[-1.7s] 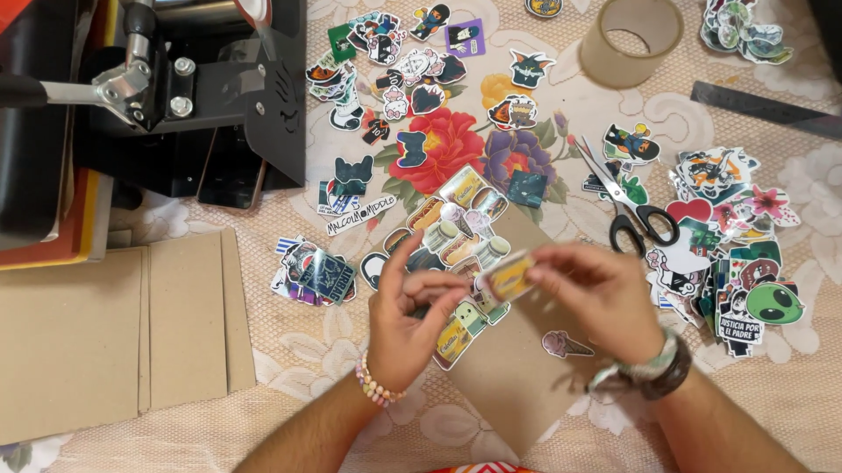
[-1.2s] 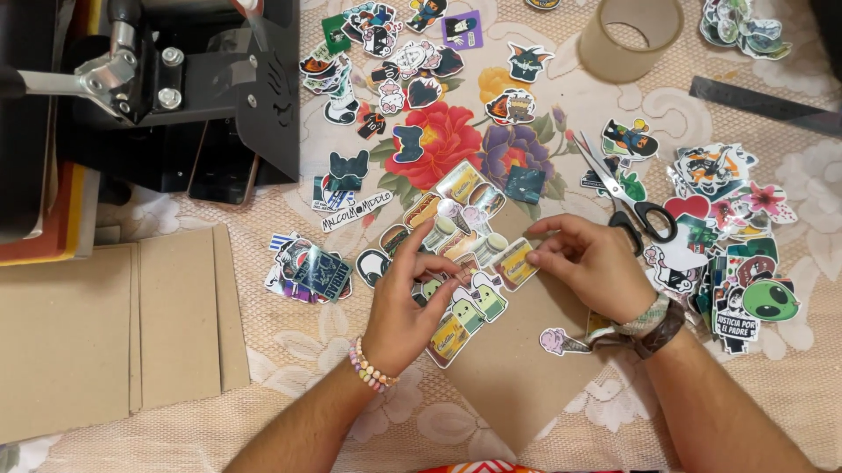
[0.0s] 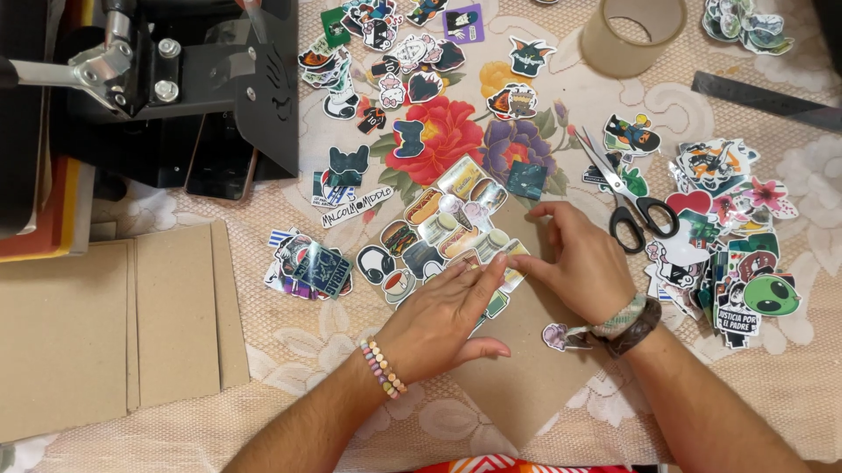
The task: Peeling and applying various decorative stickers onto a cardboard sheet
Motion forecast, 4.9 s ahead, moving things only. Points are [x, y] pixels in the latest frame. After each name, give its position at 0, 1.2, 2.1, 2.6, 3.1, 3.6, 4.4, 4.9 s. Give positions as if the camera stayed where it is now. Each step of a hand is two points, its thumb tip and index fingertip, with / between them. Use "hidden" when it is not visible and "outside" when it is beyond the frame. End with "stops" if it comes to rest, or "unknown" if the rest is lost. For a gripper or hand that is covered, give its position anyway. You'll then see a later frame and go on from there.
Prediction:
pink ice cream cone sticker: [562, 338] [562, 338] [520, 325] [506, 332] [511, 324] [506, 380] [506, 377] [523, 230]
left hand: [507, 354]/[503, 251] [436, 259]/[440, 249] [489, 335]/[490, 329] [487, 327]/[490, 336] [490, 324]/[489, 328] [484, 356]/[497, 362] [488, 356]/[501, 364] [472, 296]/[445, 240]
right hand: [515, 263]/[535, 218] [625, 228]/[622, 214] [553, 371]/[531, 355] [522, 395]/[500, 367] [521, 388]/[501, 359] [550, 371]/[524, 373] [537, 367]/[516, 368] [526, 216]/[518, 181]

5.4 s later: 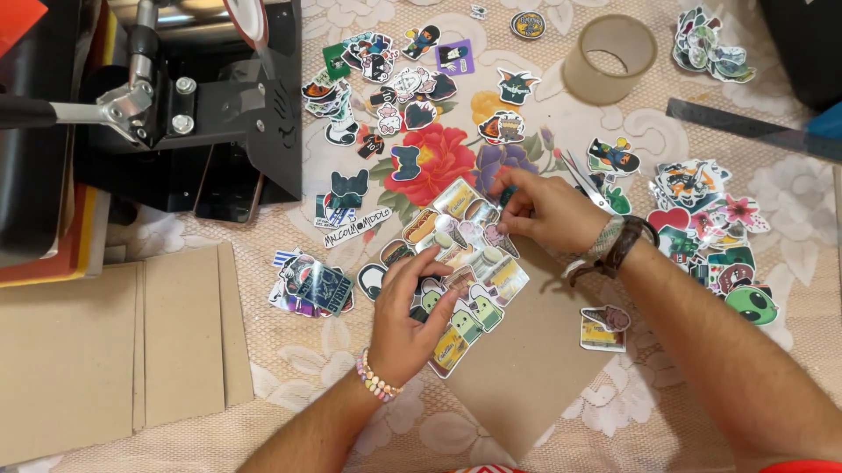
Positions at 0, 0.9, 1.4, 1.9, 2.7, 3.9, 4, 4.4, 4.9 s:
piece of clear tape: hidden hidden hidden hidden hidden hidden hidden [762, 163] [736, 164]
left hand: [454, 290]/[436, 246] [449, 289]/[435, 244] [449, 288]/[435, 243] [447, 288]/[433, 243] [427, 266]/[427, 265] [238, 131]/[228, 122] [232, 124]/[221, 112] [208, 101]/[212, 121] [226, 98]/[220, 116]
right hand: [502, 231]/[496, 198] [502, 233]/[496, 204] [502, 236]/[497, 206] [497, 239]/[497, 199] [617, 232]/[606, 224] [662, 212]/[665, 171] [695, 202]/[695, 165] [790, 189]/[791, 155] [762, 191]/[762, 159]

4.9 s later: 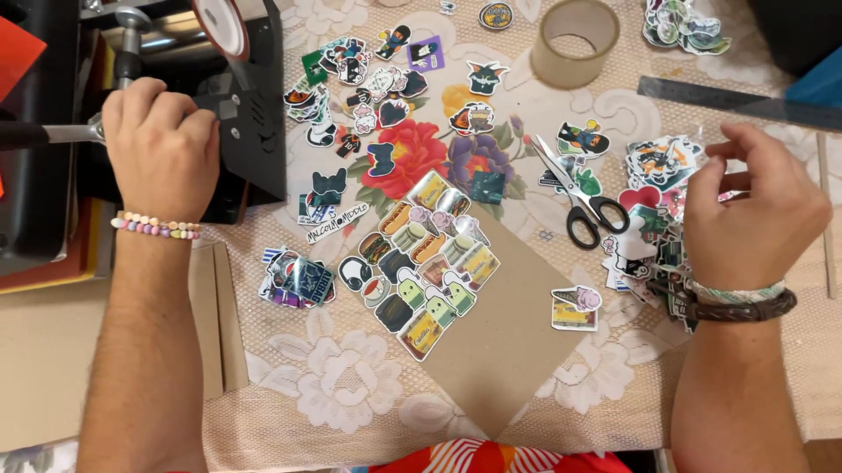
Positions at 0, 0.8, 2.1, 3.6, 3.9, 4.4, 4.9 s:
piece of clear tape: [697, 138] [450, 272] [458, 302] [454, 302] [453, 299] stops
left hand: [204, 110]/[201, 127] [437, 316]/[442, 299] [438, 301]/[440, 313] [437, 308]/[440, 296] [433, 305]/[421, 254] [437, 306]/[442, 284] [432, 299]/[419, 251]
right hand: [725, 164]/[722, 131] [489, 256]/[470, 264] [476, 303]/[471, 297] [472, 308]/[465, 297] [471, 305]/[466, 292] [471, 301]/[471, 293] [467, 298]/[462, 293]

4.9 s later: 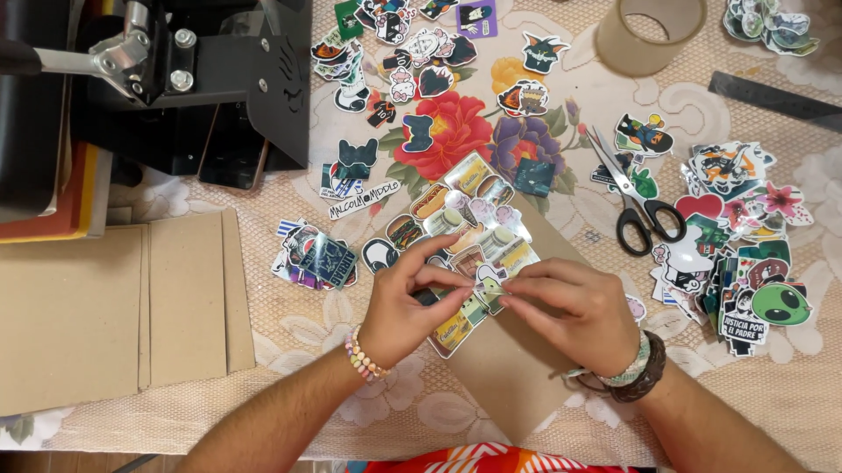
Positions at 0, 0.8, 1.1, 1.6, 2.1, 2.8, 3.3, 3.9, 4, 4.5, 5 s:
piece of clear tape: [488, 290] [484, 282] [484, 282] [487, 289] [491, 288] [488, 295] [487, 291] [488, 293] [486, 287] [519, 286] [551, 288]
left hand: [465, 292]/[457, 239] [467, 295]/[466, 268] [466, 292]/[465, 276] [466, 295]/[468, 280] [478, 306]/[474, 270] [473, 296]/[470, 292] [475, 299]/[462, 280] [467, 283]/[468, 268] [465, 281]/[466, 263] [505, 295]/[508, 281] [526, 298]/[530, 282]
right hand: [507, 295]/[502, 290] [515, 294]/[504, 287] [516, 295]/[504, 285] [514, 297]/[507, 290] [512, 297]/[507, 293] [508, 297]/[504, 295] [506, 298]/[502, 292] [502, 302]/[500, 298] [501, 295]/[497, 294] [524, 309]/[528, 289] [637, 233]/[635, 212]

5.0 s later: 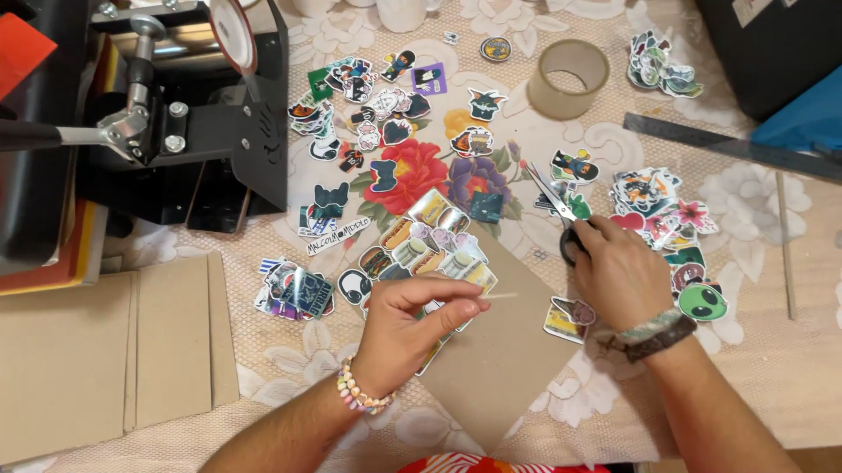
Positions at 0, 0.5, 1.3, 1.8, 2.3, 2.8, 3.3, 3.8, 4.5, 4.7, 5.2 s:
pink ice cream cone sticker: [576, 310] [576, 310] [576, 310] [576, 310] [576, 310] [576, 310] [584, 313] [558, 347] [549, 362] [562, 365] [506, 240]
black-handled scissors: [567, 218] [592, 270] [542, 325] [534, 294] [529, 291] [576, 224] stops
piece of clear tape: [497, 297] [509, 290] [512, 280] [500, 246] [502, 232] hidden hidden hidden hidden hidden hidden
left hand: [477, 307]/[480, 293] [489, 302]/[486, 284] [499, 296]/[494, 278] [497, 256]/[486, 227] [501, 247]/[492, 220] [454, 240]/[423, 200] [446, 247]/[420, 203] [503, 401]/[507, 384] [509, 420]/[517, 410] [523, 371]/[540, 366] [428, 224]/[441, 199]
right hand: [580, 249]/[576, 231] [550, 286]/[570, 241] [504, 365]/[522, 343] [527, 301]/[545, 278] [543, 300]/[539, 274] [597, 260]/[591, 244] [588, 318]/[594, 320] [587, 385]/[569, 363] [602, 412]/[563, 383] [566, 377]/[588, 360] [512, 228]/[510, 199]

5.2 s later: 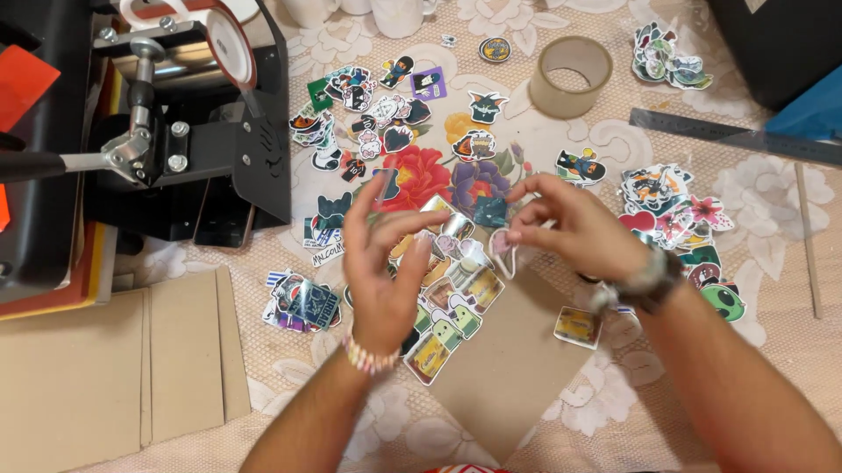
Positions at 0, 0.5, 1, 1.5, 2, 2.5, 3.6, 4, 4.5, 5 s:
pink ice cream cone sticker: [503, 250] [487, 237] [481, 244] [481, 244] [491, 247] [480, 221] [489, 251] [486, 250] stops
left hand: [422, 238]/[436, 212] [460, 256]/[455, 199] [460, 255]/[458, 200] [460, 255]/[454, 198] [460, 254]/[454, 197] [462, 247]/[448, 193] [482, 240]/[461, 173] [446, 243]/[425, 172] [468, 264]/[467, 207] [464, 264]/[470, 209]
right hand: [511, 236]/[508, 206] [495, 231]/[494, 201] [490, 239]/[486, 211] [491, 238]/[488, 210] [498, 239]/[488, 211] [495, 216]/[491, 207] [508, 272]/[498, 266] stops

